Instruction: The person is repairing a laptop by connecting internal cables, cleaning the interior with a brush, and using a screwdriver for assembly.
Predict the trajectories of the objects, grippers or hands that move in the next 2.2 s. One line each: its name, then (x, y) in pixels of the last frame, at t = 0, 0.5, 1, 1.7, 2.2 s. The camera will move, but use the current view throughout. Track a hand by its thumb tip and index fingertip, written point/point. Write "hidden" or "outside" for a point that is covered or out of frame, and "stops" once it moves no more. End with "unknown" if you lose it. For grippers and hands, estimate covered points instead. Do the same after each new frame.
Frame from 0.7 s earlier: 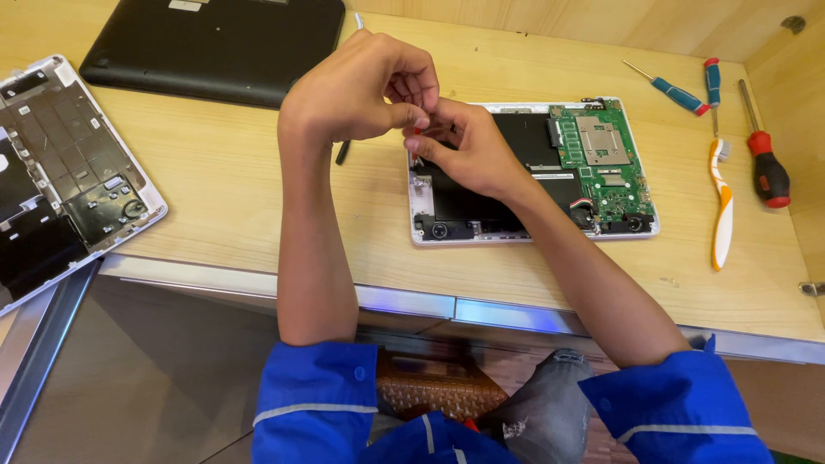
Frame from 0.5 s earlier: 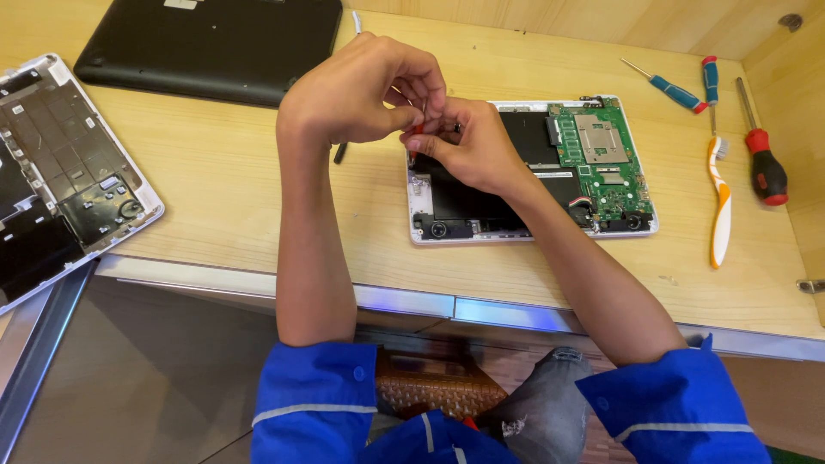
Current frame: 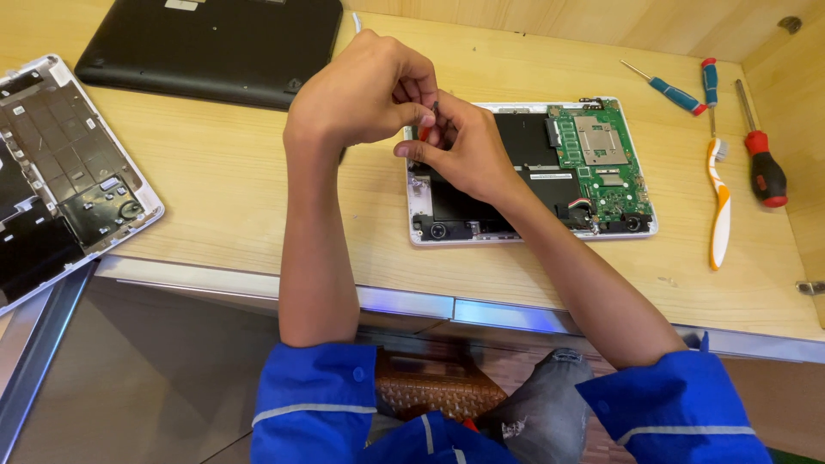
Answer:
small red precision screwdriver: (424, 130) (415, 132) (406, 133) (408, 134) (408, 147)
left hand: (409, 105)/(421, 116) (442, 127)/(423, 123) (388, 101)/(417, 113) (412, 109)/(407, 117) (400, 117)/(398, 127)
right hand: (395, 152)/(427, 137) (400, 145)/(411, 137) (414, 134)/(414, 109) (394, 149)/(405, 132) (405, 137)/(403, 149)

